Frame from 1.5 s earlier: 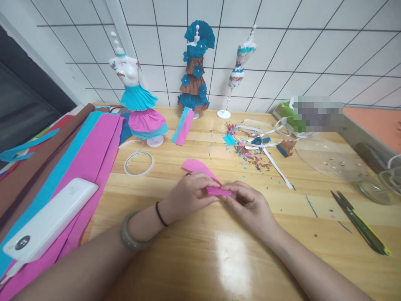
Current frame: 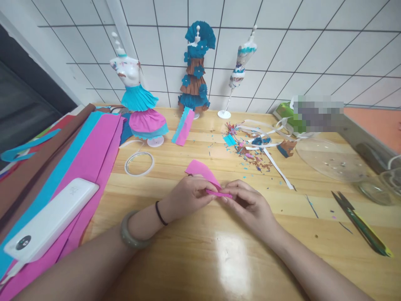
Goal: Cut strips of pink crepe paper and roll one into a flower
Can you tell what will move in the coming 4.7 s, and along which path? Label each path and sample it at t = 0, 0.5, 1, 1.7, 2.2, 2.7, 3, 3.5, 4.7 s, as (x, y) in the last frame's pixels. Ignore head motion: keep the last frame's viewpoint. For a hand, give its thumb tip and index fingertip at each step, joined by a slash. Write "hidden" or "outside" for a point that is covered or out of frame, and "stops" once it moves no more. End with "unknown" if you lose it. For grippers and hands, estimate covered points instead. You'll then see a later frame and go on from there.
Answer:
left hand: (215, 195)/(219, 195) (216, 194)/(218, 193) (214, 193)/(218, 188) (210, 189)/(218, 191) (214, 196)/(220, 193) (214, 194)/(220, 189) (215, 194)/(221, 186) (203, 187)/(215, 184) (218, 196)/(223, 196)
right hand: (224, 199)/(218, 194) (226, 199)/(220, 193) (228, 196)/(222, 191) (228, 195)/(224, 194) (227, 194)/(228, 193) (225, 200)/(222, 190) (227, 198)/(224, 192) (227, 200)/(224, 196) (229, 199)/(226, 190)

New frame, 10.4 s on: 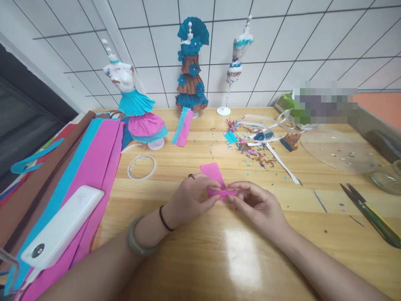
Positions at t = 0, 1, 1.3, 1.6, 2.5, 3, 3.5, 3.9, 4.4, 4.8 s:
left hand: (219, 196)/(221, 189) (215, 192)/(222, 190) (214, 190)/(221, 195) (218, 197)/(222, 191) (220, 196)/(221, 191) (218, 193)/(221, 189) (221, 196)/(222, 191) (219, 196)/(222, 194) (220, 197)/(223, 197) (219, 195)/(220, 194)
right hand: (230, 198)/(227, 189) (231, 197)/(228, 189) (233, 195)/(225, 195) (227, 198)/(223, 192) (227, 197)/(223, 192) (227, 196)/(222, 191) (227, 197)/(222, 195) stops

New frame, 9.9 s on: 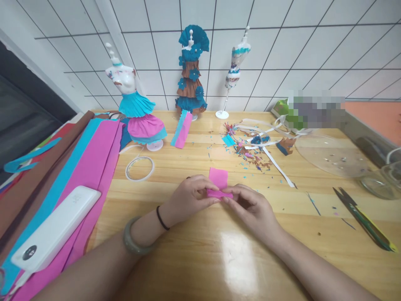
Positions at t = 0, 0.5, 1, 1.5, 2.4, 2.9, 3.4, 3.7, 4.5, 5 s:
left hand: (220, 200)/(221, 193) (218, 198)/(222, 195) (218, 197)/(219, 198) (215, 195)/(216, 193) (215, 196)/(216, 192) (212, 193)/(215, 190) (210, 194)/(216, 193) (216, 198)/(214, 194) stops
right hand: (225, 199)/(221, 195) (223, 201)/(219, 192) (224, 201)/(219, 198) (226, 199)/(220, 196) (227, 200)/(222, 193) (229, 197)/(224, 192) (228, 198)/(224, 197) (227, 200)/(224, 200) (228, 201)/(224, 186) (229, 200)/(225, 187)

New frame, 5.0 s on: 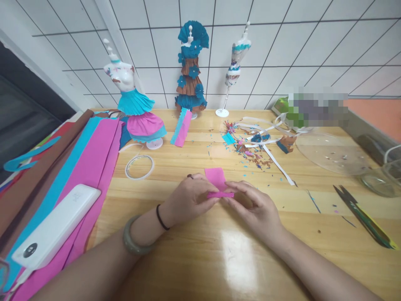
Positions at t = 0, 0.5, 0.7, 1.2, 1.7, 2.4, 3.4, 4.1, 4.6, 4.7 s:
left hand: (218, 198)/(223, 196) (217, 199)/(224, 196) (217, 198)/(221, 199) (213, 190)/(216, 192) (218, 196)/(219, 190) (214, 192)/(217, 188) (216, 195)/(218, 193) (213, 193)/(218, 189) stops
right hand: (228, 198)/(224, 185) (227, 200)/(223, 189) (227, 200)/(222, 192) (229, 195)/(221, 197) (223, 197)/(221, 193) (225, 194)/(220, 192) (225, 197)/(221, 194) (227, 196)/(222, 191) stops

